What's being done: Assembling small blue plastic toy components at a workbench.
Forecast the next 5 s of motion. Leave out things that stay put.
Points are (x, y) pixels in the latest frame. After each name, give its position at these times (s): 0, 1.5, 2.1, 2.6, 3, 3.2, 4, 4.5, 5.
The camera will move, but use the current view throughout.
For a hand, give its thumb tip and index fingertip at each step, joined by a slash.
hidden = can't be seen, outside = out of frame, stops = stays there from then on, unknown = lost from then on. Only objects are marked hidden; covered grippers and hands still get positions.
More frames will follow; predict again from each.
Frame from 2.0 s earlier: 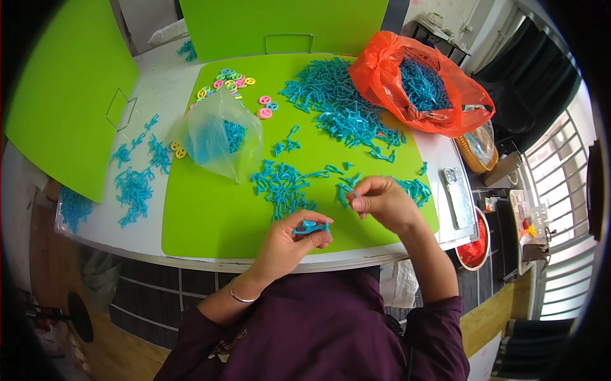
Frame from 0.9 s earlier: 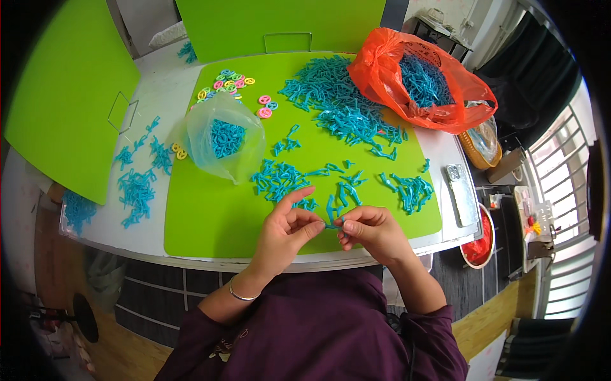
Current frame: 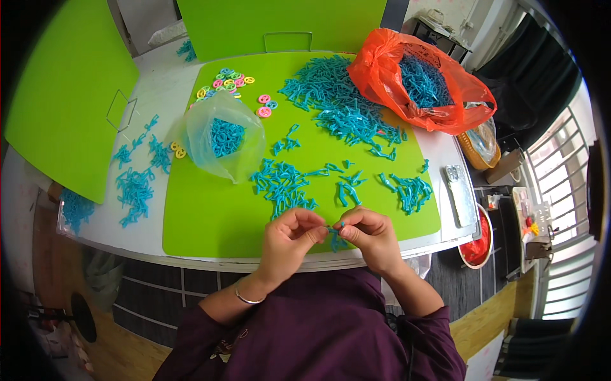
blue plastic linked toy piece: hidden (327, 229) (315, 211) (327, 216) (328, 217) (328, 218) (329, 232) (334, 233) (314, 213)
small blue plastic peg: hidden (348, 164) (353, 168) (350, 222) (338, 226) (336, 228) (336, 240) (340, 243) hidden
left hand: (325, 231)/(319, 220) (316, 225)/(327, 226) (311, 218)/(317, 205) (320, 222)/(326, 213) (320, 221)/(326, 211) (320, 223)/(327, 212) (324, 234)/(330, 226) (327, 236)/(333, 229) (315, 221)/(323, 212)
right hand: (342, 230)/(338, 227) (350, 217)/(338, 213) (358, 173)/(357, 165) (351, 224)/(353, 218) (342, 230)/(339, 224) (341, 231)/(338, 225) (338, 245)/(340, 243) (341, 246)/(341, 241) (401, 148)/(399, 142)

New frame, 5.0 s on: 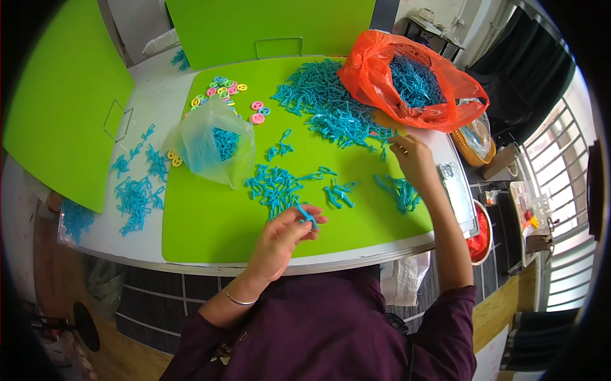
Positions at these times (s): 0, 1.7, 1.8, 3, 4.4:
blue plastic linked toy piece: (306, 216) (318, 234) (318, 236) (313, 228) (308, 238)
blue plastic link: (390, 141) (330, 220) (327, 222) hidden hidden
left hand: (308, 224)/(315, 214) (309, 229)/(329, 233) (309, 229)/(332, 234) (320, 231)/(321, 230) (324, 243)/(314, 234)
right hand: (392, 148)/(390, 142) (342, 224)/(338, 215) (342, 225)/(338, 216) (339, 230)/(339, 222) (378, 152)/(385, 149)

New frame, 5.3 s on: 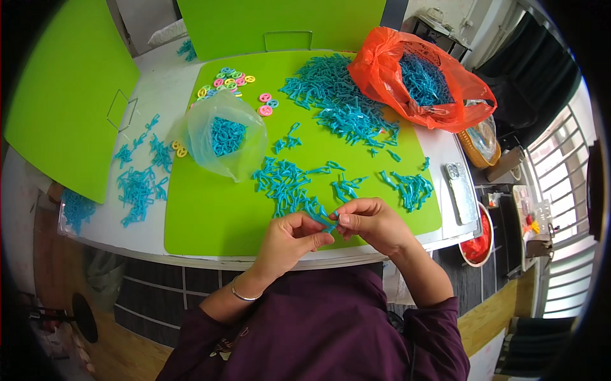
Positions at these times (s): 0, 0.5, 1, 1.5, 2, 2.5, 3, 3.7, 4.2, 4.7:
blue plastic linked toy piece: (324, 220) (331, 223) (329, 253) (188, 182) hidden hidden hidden hidden hidden hidden
small blue plastic peg: hidden hidden hidden hidden hidden (370, 161) (371, 160) (338, 223) (337, 225) (332, 232)
left hand: (326, 238)/(322, 233) (324, 236)/(322, 231) (319, 243)/(319, 238) (180, 189)/(178, 182) (215, 188)/(213, 179) (318, 213)/(327, 210) (320, 216)/(327, 213) (320, 219)/(329, 210) (322, 221)/(330, 214) (322, 226)/(325, 218)
right hand: (344, 218)/(336, 216) (340, 234)/(337, 227) (335, 240)/(332, 236) (358, 193)/(356, 187) (383, 152)/(384, 147) (347, 220)/(345, 212) (375, 164)/(373, 158) (344, 223)/(337, 220) (344, 225)/(337, 224) (337, 234)/(335, 233)

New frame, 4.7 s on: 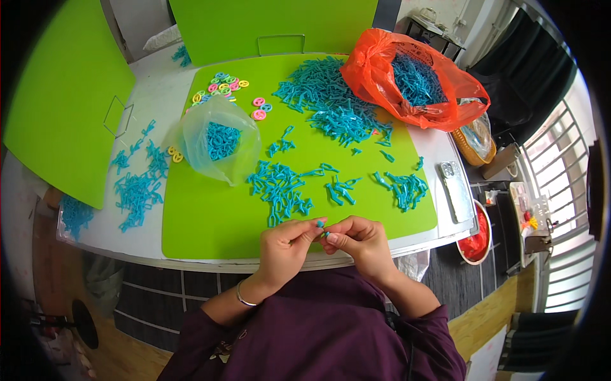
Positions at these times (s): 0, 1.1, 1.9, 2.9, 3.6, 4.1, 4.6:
blue plastic linked toy piece: (321, 227) (301, 220) (306, 222) (313, 225) (326, 233) (329, 237) (330, 238)
left hand: (316, 229)/(319, 220) (304, 224)/(312, 217) (312, 229)/(319, 221) (319, 236)/(324, 215) (321, 232)/(333, 217) (324, 236)/(339, 221) (326, 238)/(341, 222)
right hand: (332, 236)/(330, 235) (394, 134)/(395, 129) (411, 139)/(407, 127) (351, 155)/(344, 147) (348, 226)/(351, 218) (346, 234)/(347, 228) unknown

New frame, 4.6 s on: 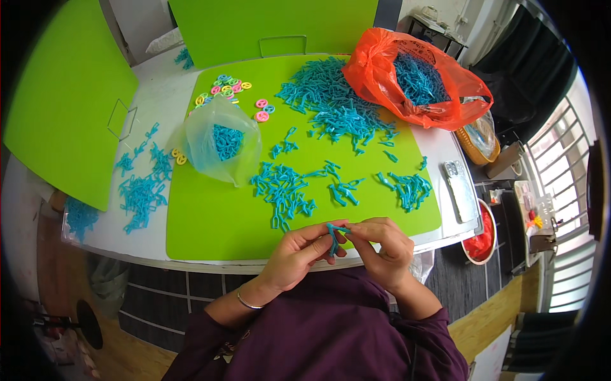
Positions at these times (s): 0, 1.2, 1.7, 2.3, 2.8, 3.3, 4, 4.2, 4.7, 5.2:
blue plastic linked toy piece: (333, 238) (307, 235) (313, 226) (337, 228) (337, 239) (338, 239) (334, 247) (316, 243) hidden hidden
left hand: (329, 238)/(344, 223) (324, 235)/(321, 229) (330, 232)/(322, 221) (323, 230)/(324, 223) (325, 231)/(325, 225) (326, 234)/(324, 230) (324, 243)/(320, 239) (298, 236)/(297, 231) (128, 202)/(124, 196) (322, 222)/(321, 197)

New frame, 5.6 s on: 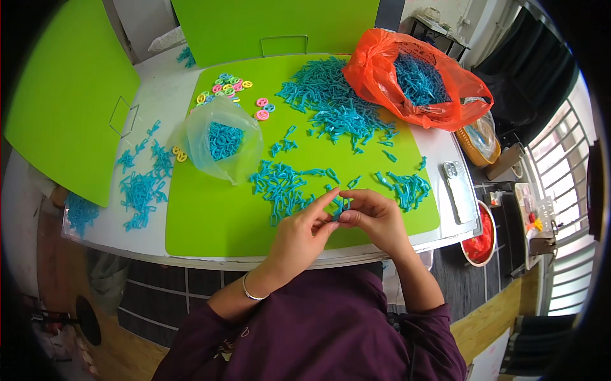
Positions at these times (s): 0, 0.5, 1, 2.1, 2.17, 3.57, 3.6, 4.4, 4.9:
blue plastic linked toy piece: (340, 207) (317, 210) (321, 217) (277, 226) (280, 223) (327, 246) (327, 247) (328, 261) (337, 245)
left hand: (337, 226)/(335, 194) (320, 222)/(324, 210) (324, 231)/(322, 220) (269, 221)/(279, 205) (269, 221)/(278, 207) (316, 241)/(316, 232) (316, 241)/(316, 232) (323, 252)/(319, 249) (330, 236)/(325, 240)
right hand: (347, 214)/(343, 193) (351, 227)/(354, 216) (339, 239)/(344, 229) (324, 207)/(317, 197) (319, 205)/(316, 196) (338, 231)/(331, 229) (340, 231)/(333, 229) (338, 250)/(339, 248) (351, 229)/(344, 227)

